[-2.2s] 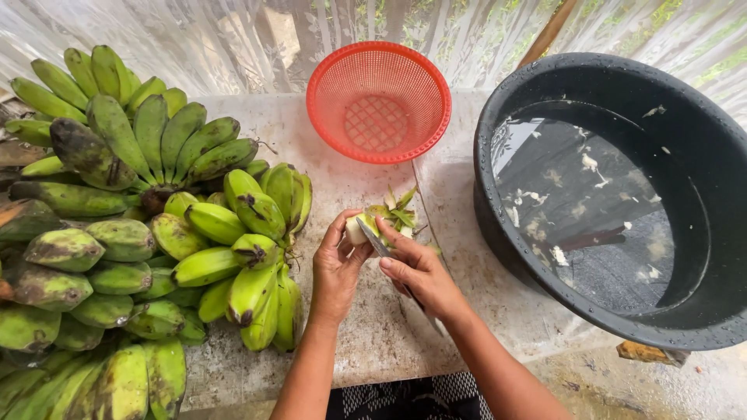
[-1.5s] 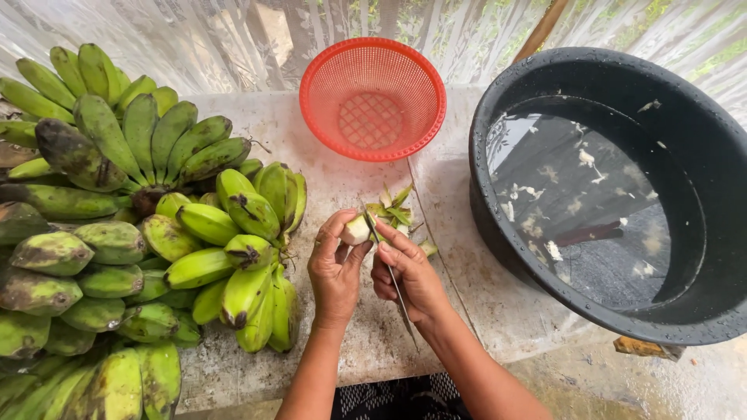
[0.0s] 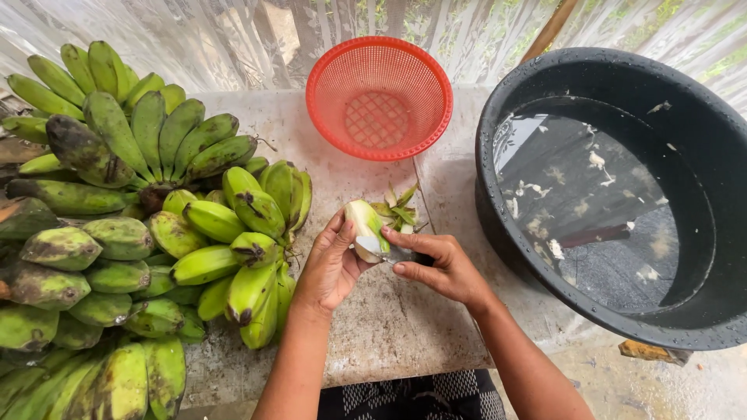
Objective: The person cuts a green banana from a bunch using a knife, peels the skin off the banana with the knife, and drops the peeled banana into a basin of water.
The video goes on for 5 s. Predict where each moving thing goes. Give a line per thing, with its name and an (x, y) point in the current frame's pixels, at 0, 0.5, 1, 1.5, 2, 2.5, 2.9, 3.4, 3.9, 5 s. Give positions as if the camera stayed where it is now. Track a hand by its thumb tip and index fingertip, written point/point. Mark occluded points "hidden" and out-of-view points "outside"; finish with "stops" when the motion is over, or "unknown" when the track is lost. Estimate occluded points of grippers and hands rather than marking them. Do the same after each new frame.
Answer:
knife: (409, 257) (406, 259) (402, 256) (434, 251) (393, 259) (402, 257) (431, 240) (393, 256) (402, 262) (394, 257)
left hand: (347, 222)/(363, 205) (355, 229)/(354, 196) (374, 234)/(359, 201) (345, 240)/(341, 202) (370, 237)/(362, 206) (385, 244)/(372, 212) (360, 243)/(352, 213) (358, 236)/(346, 204) (370, 243)/(353, 213) (341, 222)/(348, 203)
right hand: (395, 271)/(386, 233) (396, 274)/(392, 218) (396, 250)/(394, 217) (421, 220)/(406, 203) (378, 261)/(375, 212) (392, 241)/(378, 219) (426, 219)/(410, 204) (378, 264)/(377, 214) (392, 238)/(378, 216) (382, 276)/(378, 224)

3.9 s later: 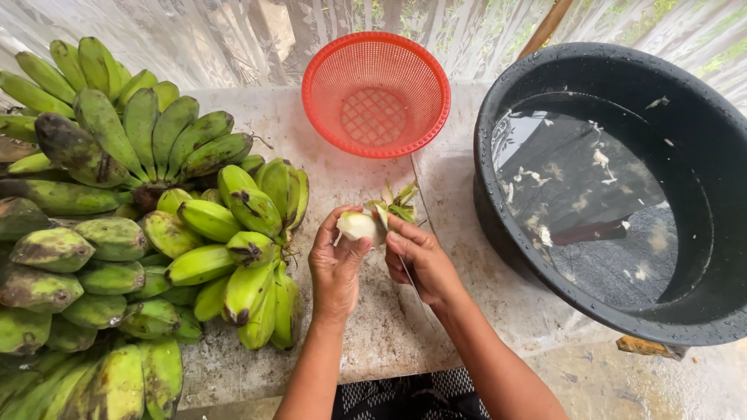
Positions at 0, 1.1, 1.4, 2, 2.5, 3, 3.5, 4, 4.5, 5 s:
knife: (400, 259) (392, 255) (394, 251) (390, 260) (395, 257) (395, 260) (423, 245) (410, 235) (391, 247) (398, 256)
left hand: (368, 241)/(351, 210) (339, 219)/(346, 200) (343, 224)/(344, 201) (346, 226)/(344, 195) (350, 226)/(351, 197) (355, 229)/(349, 195) (345, 236)/(335, 198) (360, 232)/(349, 200) (374, 245)/(361, 207) (381, 242)/(369, 210)
right hand: (391, 235)/(376, 214) (381, 274)/(376, 221) (387, 263)/(384, 225) (382, 281)/(379, 215) (387, 278)/(382, 224) (386, 260)/(382, 223) (416, 220)/(404, 201) (385, 241)/(396, 186) (377, 262)/(377, 213) (393, 240)/(380, 214)

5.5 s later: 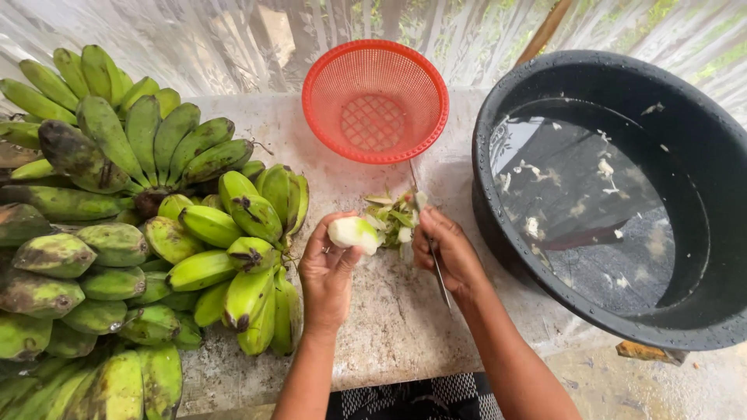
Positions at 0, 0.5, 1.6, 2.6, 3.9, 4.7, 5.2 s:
green banana: (355, 233) (351, 227) (371, 242) (361, 231) (351, 238) (364, 224) (361, 220)
knife: (430, 239) (403, 237) (408, 252) (389, 260) (412, 251) (406, 211) (380, 260)
left hand: (359, 247)/(343, 216) (331, 225)/(336, 203) (356, 236)/(369, 212) (360, 248)/(353, 215) (328, 221)/(353, 205) (356, 206)/(373, 199) (354, 202)/(372, 197)
right hand: (425, 216)/(408, 202) (392, 250)/(405, 202) (405, 242)/(396, 218) (377, 272)/(377, 221) (408, 255)/(392, 231) (399, 213)/(396, 216) (374, 266)/(382, 260)

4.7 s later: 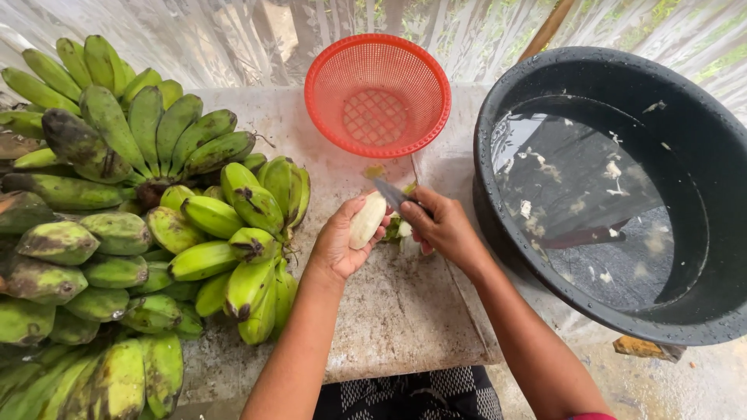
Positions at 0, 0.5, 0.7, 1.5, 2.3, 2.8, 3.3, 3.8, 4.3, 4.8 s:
knife: (409, 207) (382, 255) (407, 217) (405, 219) (408, 221) (408, 219) (408, 227) (413, 211) stops
left hand: (359, 201)/(376, 195) (357, 198)/(375, 193) (349, 195)/(373, 197) (356, 198)/(377, 194) (358, 198)/(374, 189) (358, 198)/(371, 184) (347, 202)/(363, 185) (362, 211)/(372, 190) (360, 202)/(376, 189) (344, 196)/(379, 193)
right hand: (402, 208)/(399, 211) (376, 261)/(384, 255) (408, 221)/(404, 226) (408, 224)/(402, 230) (404, 225)/(404, 226) (404, 226)/(406, 228) (411, 231)/(406, 235) (408, 211)/(409, 222) (405, 214)/(405, 224) (408, 213)/(409, 220)

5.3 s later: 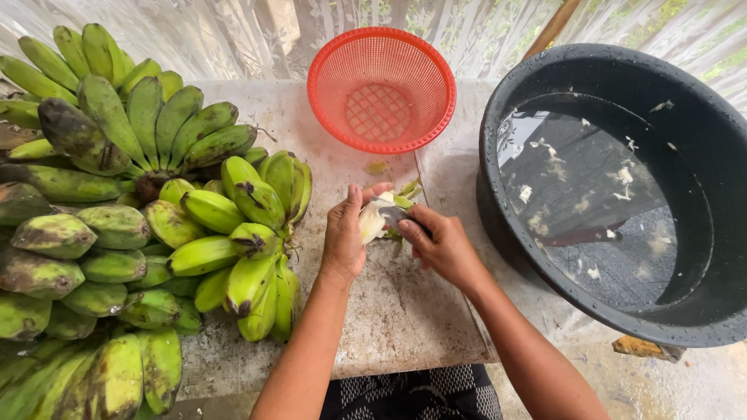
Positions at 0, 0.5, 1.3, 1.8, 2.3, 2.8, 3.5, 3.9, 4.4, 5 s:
knife: (407, 223) (394, 247) (396, 236) (392, 233) (393, 233) (428, 208) (395, 232) (415, 207) (398, 240) (389, 251)
left hand: (350, 188)/(384, 189) (333, 190)/(378, 184) (361, 195)/(373, 185) (367, 195)/(376, 184) (368, 194)/(375, 184) (365, 192)/(376, 178) (364, 192)/(379, 183) (369, 204)/(369, 176) (362, 199)/(361, 177) (358, 192)/(368, 181)
right hand: (400, 226)/(397, 226) (388, 252)/(387, 254) (388, 239)/(397, 243) (391, 241)/(393, 243) (387, 244)/(398, 244) (420, 214)/(426, 218) (391, 240)/(397, 246) (411, 211)/(412, 218) (393, 246)/(391, 249) (381, 255)/(392, 251)

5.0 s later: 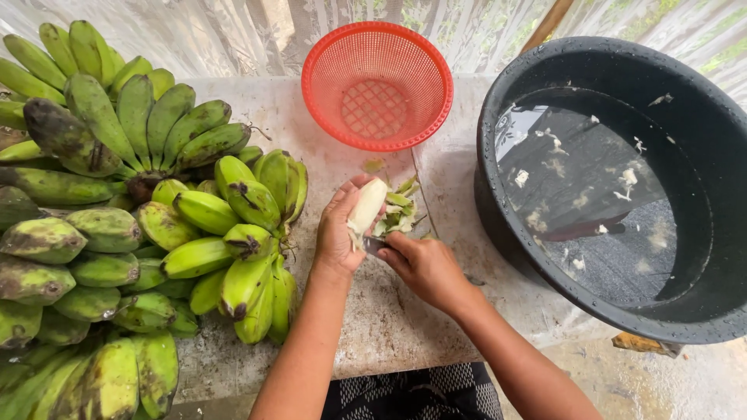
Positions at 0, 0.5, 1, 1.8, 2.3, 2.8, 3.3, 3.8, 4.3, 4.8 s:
knife: (388, 250) (405, 210) (421, 205) (400, 216) (401, 215) (431, 221) (409, 224) (431, 227) (422, 213) (404, 227)
left hand: (355, 190)/(366, 178) (360, 196)/(374, 184) (353, 194)/(376, 186) (366, 211)/(374, 189) (381, 217)/(384, 194) (394, 235)/(380, 203) (383, 227)/(372, 197) (388, 232)/(368, 195) (366, 205)/(358, 174) (360, 193)/(383, 181)
right hand: (380, 253)/(391, 250) (404, 218)/(403, 221) (419, 208)/(418, 212) (401, 231)/(394, 198) (399, 226)/(395, 190) (430, 207)/(426, 182) (407, 235)/(401, 203) (428, 216)/(417, 206) (416, 218)/(439, 189) (395, 242)/(403, 189)

